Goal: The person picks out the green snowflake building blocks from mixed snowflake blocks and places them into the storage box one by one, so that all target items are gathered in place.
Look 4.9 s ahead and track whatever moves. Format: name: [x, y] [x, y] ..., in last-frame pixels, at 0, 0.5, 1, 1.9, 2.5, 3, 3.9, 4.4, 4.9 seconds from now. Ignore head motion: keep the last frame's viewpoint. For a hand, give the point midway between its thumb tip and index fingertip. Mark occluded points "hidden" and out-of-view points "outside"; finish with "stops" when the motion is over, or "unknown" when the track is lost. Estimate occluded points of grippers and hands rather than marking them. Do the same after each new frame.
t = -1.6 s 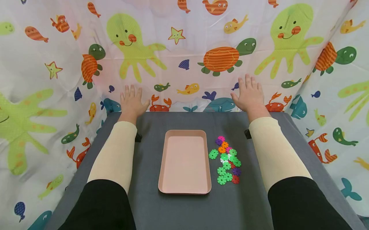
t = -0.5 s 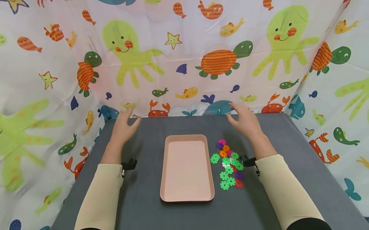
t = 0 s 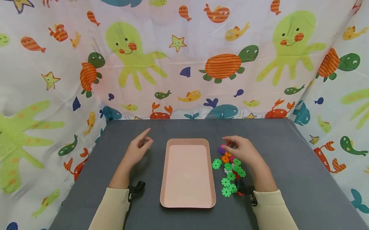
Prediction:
green snowflake block: [217, 163] [217, 163] [218, 157] [190, 168] [172, 193] [170, 203] stops
left hand: [154, 134] [167, 148] [169, 151] [170, 153] [170, 152] stops
right hand: [223, 144] [217, 166] [219, 158] [192, 169] [175, 192] [174, 203] [196, 163] [218, 156] [219, 163]

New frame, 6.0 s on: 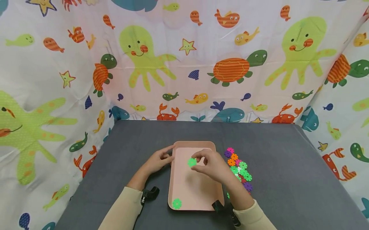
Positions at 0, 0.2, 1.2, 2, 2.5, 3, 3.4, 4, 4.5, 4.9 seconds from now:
green snowflake block: [192, 163] [182, 175] [177, 192] stops
green snowflake block: [243, 165] [243, 165] [243, 165] [243, 165] [243, 165] [243, 165] [239, 157] [215, 151] [189, 164] [179, 177]
right hand: [193, 164] [183, 175] [183, 184] [225, 152] [241, 159] [244, 165] [240, 155] [217, 151] [191, 163] [181, 176]

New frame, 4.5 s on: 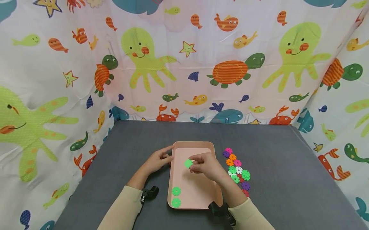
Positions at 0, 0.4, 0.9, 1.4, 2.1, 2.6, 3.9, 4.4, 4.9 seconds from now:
green snowflake block: [189, 164] [178, 177] [177, 180] stops
green snowflake block: [232, 170] [232, 170] [232, 170] [232, 170] [232, 170] [231, 169] [225, 159] [206, 153] [186, 157]
right hand: [191, 162] [181, 175] [179, 178] [190, 169] [232, 168] [233, 169] [225, 157] [208, 152] [188, 156]

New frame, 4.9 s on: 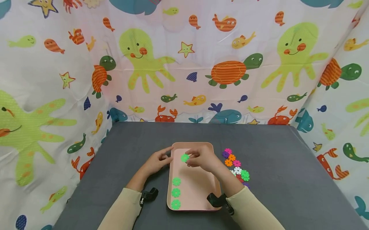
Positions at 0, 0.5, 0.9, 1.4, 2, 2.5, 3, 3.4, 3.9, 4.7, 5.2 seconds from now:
green snowflake block: [185, 158] [177, 170] stops
green snowflake block: [245, 174] [245, 174] [245, 174] [245, 174] [245, 174] [245, 173] [246, 164] [232, 156] [205, 149] [177, 164] [177, 164]
right hand: [187, 157] [180, 169] [180, 170] [197, 159] [238, 162] [244, 172] [243, 163] [231, 154] [205, 149] [177, 163] [183, 156]

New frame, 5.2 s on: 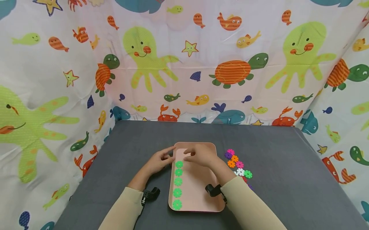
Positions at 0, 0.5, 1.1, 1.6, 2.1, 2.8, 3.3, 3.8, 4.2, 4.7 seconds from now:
green snowflake block: [248, 174] [248, 174] [249, 174] [250, 171] [240, 154] [199, 180] [191, 204] stops
right hand: [185, 156] [220, 157] [248, 173] [250, 170] [239, 153] [200, 179] [193, 204] [192, 201] [211, 177] [235, 175]

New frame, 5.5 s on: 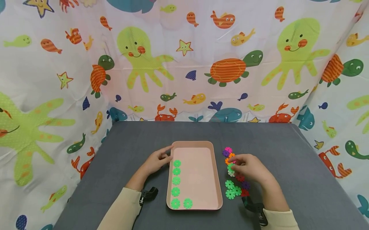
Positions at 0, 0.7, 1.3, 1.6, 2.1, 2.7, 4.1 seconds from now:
green snowflake block: [231, 168] [210, 162] [187, 186] [188, 191] stops
green snowflake block: [229, 184] [229, 184] [229, 184] [229, 184] [229, 184] [229, 184] [210, 158]
right hand: [230, 165] [211, 161] [189, 186] [190, 189] [198, 176] [226, 169] [212, 158]

